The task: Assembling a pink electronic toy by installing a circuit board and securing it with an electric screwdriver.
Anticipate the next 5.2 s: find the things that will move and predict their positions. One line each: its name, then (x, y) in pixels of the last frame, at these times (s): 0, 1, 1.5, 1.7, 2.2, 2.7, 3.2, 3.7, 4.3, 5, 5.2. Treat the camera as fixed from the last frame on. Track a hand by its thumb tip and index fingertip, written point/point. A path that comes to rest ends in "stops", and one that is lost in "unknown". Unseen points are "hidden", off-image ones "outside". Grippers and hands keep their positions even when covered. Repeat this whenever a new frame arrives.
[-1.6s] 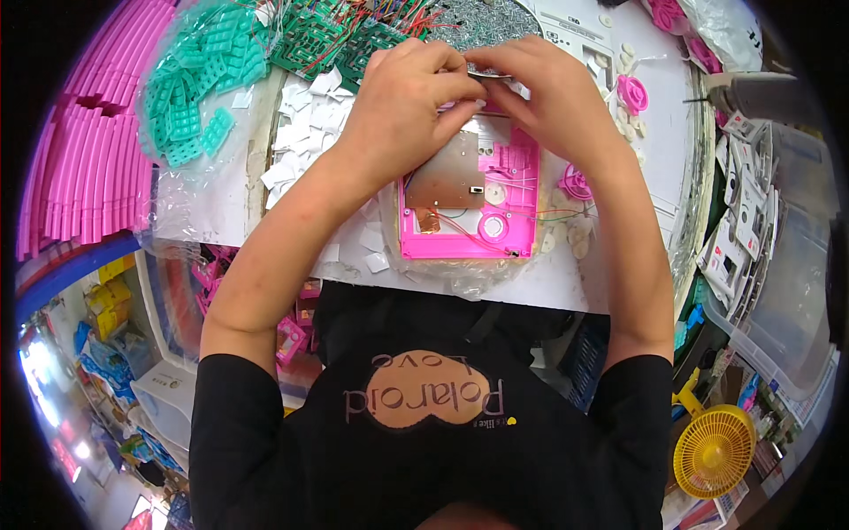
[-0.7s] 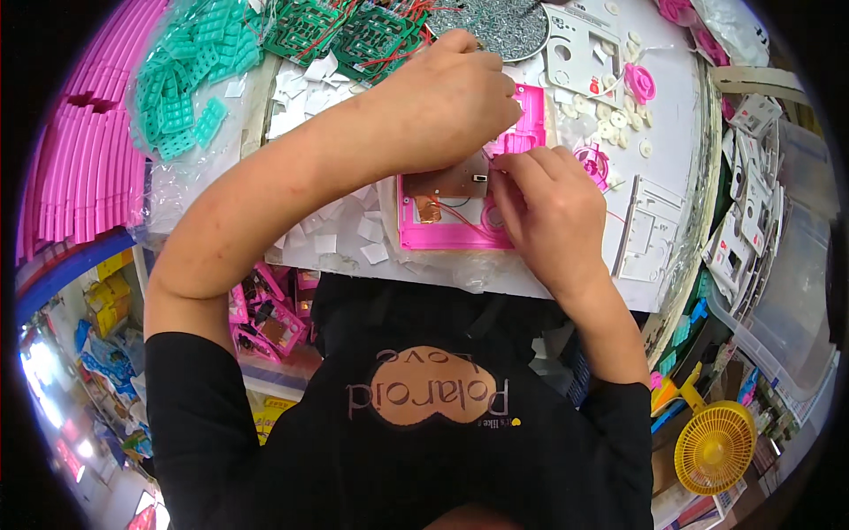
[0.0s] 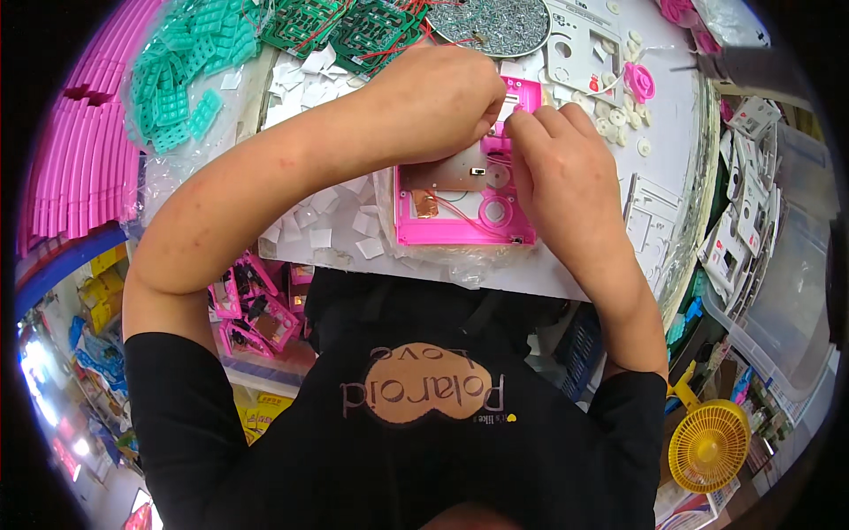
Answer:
brown circuit board with wires: (443, 164) (444, 163) (441, 163) (442, 164) (444, 156) (443, 155) (445, 165) (449, 161) (440, 163) (437, 178) (447, 181)
left hand: (479, 117)/(474, 106) (492, 130)/(495, 116) (477, 111)/(475, 104) (493, 119)/(483, 106) (411, 26)/(403, 28) (457, 104)/(453, 87) (459, 133)/(462, 118) (447, 127)/(448, 114) (424, 112)/(427, 102) (426, 140)/(426, 128) (430, 157)/(434, 144)
right hand: (520, 144)/(518, 138) (506, 164)/(500, 141) (503, 170)/(491, 134) (503, 170)/(492, 128) (500, 178)/(494, 147) (480, 114)/(483, 89) (508, 134)/(486, 97) outside (511, 177)/(513, 128) (501, 171)/(480, 131) (497, 181)/(476, 144)

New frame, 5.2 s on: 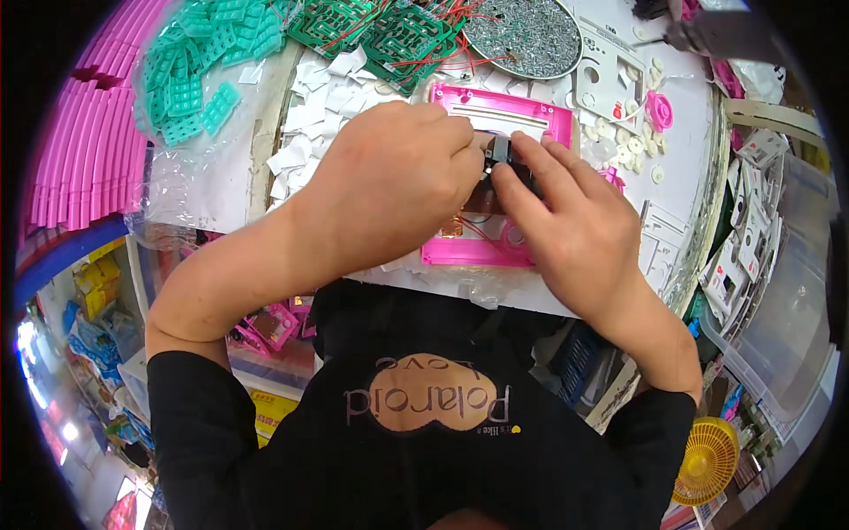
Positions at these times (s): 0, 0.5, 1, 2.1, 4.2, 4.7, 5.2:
brown circuit board with wires: (475, 201) (466, 198) (476, 175) stops
gray electric screwdriver: (727, 33) (727, 33) (727, 33) (727, 33) (790, 179) (723, 79) (739, 244)
left hand: (460, 176)/(466, 163) (479, 143)/(473, 134) (486, 141)/(469, 137) (494, 121)/(493, 105) (547, 24)/(531, 23) (547, 38)/(531, 34) (510, 189)/(526, 180)
right hand: (523, 205)/(507, 167) (534, 209)/(521, 159) (521, 201)/(526, 164) (529, 156)/(538, 96) unknown

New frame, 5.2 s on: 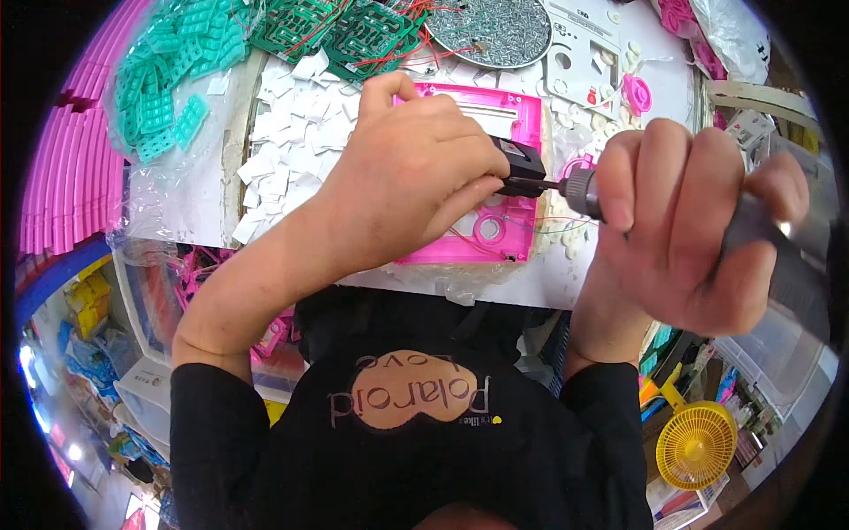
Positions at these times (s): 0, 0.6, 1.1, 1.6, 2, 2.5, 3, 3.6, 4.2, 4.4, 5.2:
black plastic module: (512, 167) (484, 168) (481, 168) (476, 171) (477, 172) (483, 135) (472, 107) stops
gray electric screwdriver: (723, 228) (721, 227) (706, 187) (690, 191) (686, 167) (744, 69) (744, 69) (744, 69) (717, 38) (761, 81) (741, 218)
left hand: (478, 184)/(493, 173) (465, 194)/(469, 149) (453, 198)/(465, 150) (457, 198)/(466, 147) (454, 201)/(463, 153) (471, 188)/(437, 97) (443, 181)/(441, 105) (445, 140)/(449, 101) (537, 36)/(519, 30) (528, 15)/(502, 11) (499, 180)/(500, 165)
right hand: (763, 263)/(795, 187) (717, 266)/(746, 171) (626, 158)/(617, 60) (517, 149)/(548, 88) (492, 182)/(518, 32) (529, 168)/(527, 118) (495, 91)/(537, 106) (540, 151)/(533, 91) (640, 40)/outside unknown

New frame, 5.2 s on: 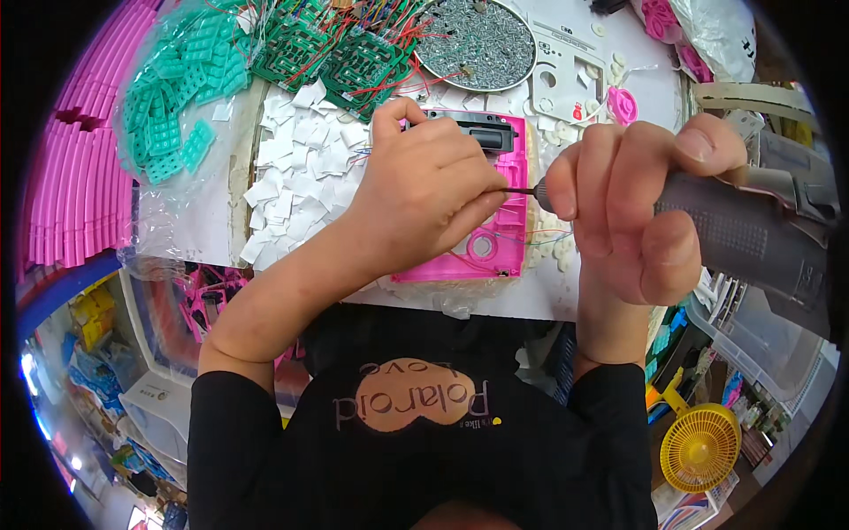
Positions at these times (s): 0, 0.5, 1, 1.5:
pink toy housing: (459, 197) (459, 197) (488, 200) (223, 364)
brown circuit board with wires: (429, 194) (429, 194) (466, 220) hidden
black plastic module: (471, 132) (489, 136) (508, 149) (204, 318)
gray electric screwdriver: (723, 225) (671, 83) (663, 41) hidden
round pink plastic cap: (621, 106) (621, 106) (621, 106) (675, 131)
left hand: (490, 200)/(490, 187) (473, 154)/(481, 138) (478, 171)/(506, 110) (202, 340)/(197, 306)
right hand: (674, 236)/(697, 93) (546, 58)/(567, 48) (753, 82)/outside (658, 122)/(667, 102)

